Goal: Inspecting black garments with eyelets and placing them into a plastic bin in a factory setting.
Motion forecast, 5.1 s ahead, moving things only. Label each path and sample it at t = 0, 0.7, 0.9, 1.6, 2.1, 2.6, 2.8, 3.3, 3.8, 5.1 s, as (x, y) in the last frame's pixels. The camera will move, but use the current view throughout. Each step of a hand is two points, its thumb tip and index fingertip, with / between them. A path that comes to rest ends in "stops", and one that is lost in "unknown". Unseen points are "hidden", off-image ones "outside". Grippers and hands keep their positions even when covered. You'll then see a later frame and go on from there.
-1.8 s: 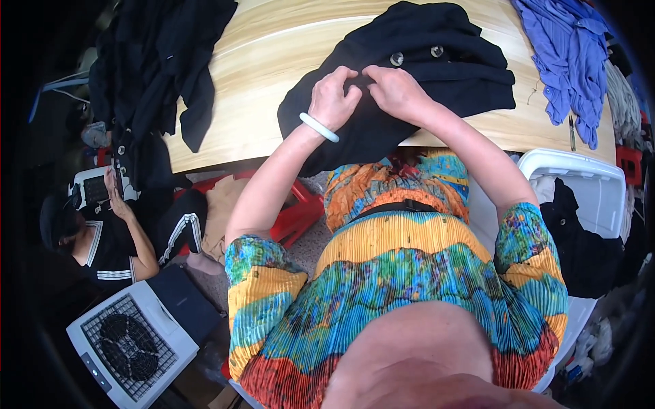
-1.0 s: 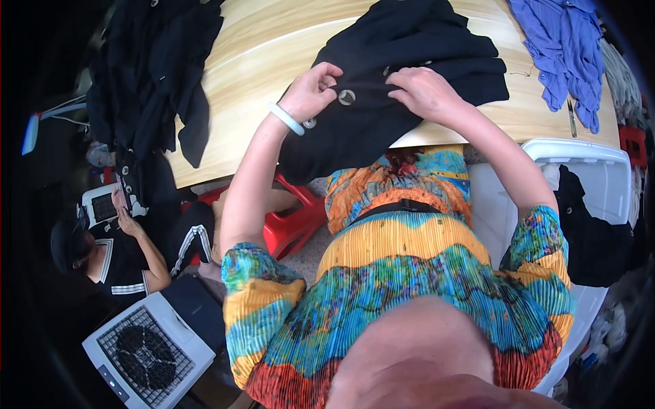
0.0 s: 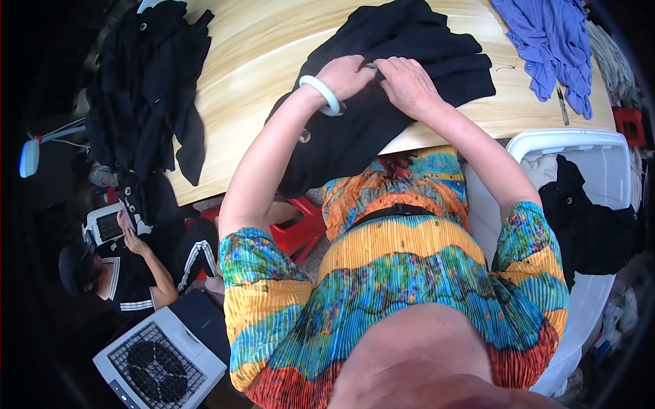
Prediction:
left hand: (372, 73)/(360, 68) (361, 76)/(359, 72) (358, 75)/(357, 71) (344, 85)/(342, 81) (390, 79)/(387, 64) (381, 48)/(376, 56) (386, 54)/(383, 59) (390, 74)/(374, 61) (374, 68)/(375, 56) (418, 59)/(410, 48)
right hand: (385, 80)/(379, 65) (382, 77)/(381, 75) (379, 75)/(379, 73) (403, 95)/(402, 86) (405, 107)/(407, 102) (401, 68)/(395, 61) (399, 67)/(395, 60) (400, 66)/(398, 59) (405, 68)/(400, 65) (437, 78)/(434, 72)

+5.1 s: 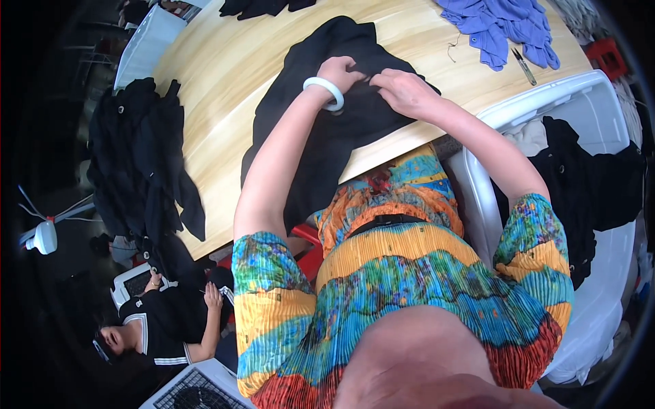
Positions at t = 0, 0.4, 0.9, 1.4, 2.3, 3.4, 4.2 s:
black garment with large buttons: (336, 115) (332, 107) (338, 94) (336, 96) (334, 109) (337, 100) (337, 102)
left hand: (362, 75)/(354, 66) (359, 71)/(357, 75) (376, 84)/(363, 79) (374, 82)/(366, 79) (372, 92)/(370, 88) (392, 78)/(384, 63) (392, 49)/(386, 53)
right hand: (381, 89)/(377, 83) (376, 82)/(373, 75) (385, 81)/(386, 75) (385, 84)/(390, 80) (389, 90)/(387, 83) (416, 87)/(411, 82) (419, 74)/(412, 66)

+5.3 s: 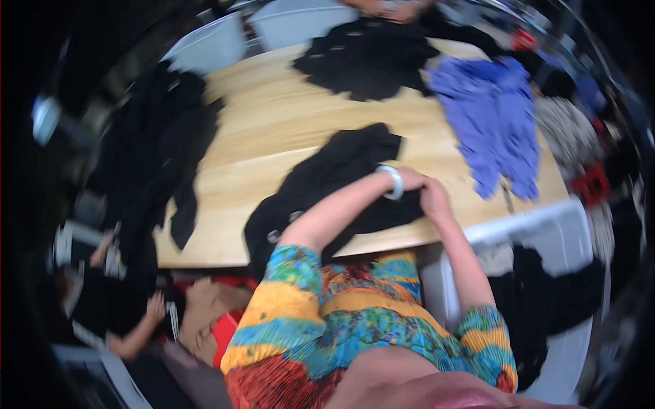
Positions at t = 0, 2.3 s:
black garment with large buttons: (333, 189) (378, 193)
left hand: (425, 184)/(421, 182) (266, 210)/(262, 199)
right hand: (425, 186)/(419, 178) (409, 165)/(409, 138)

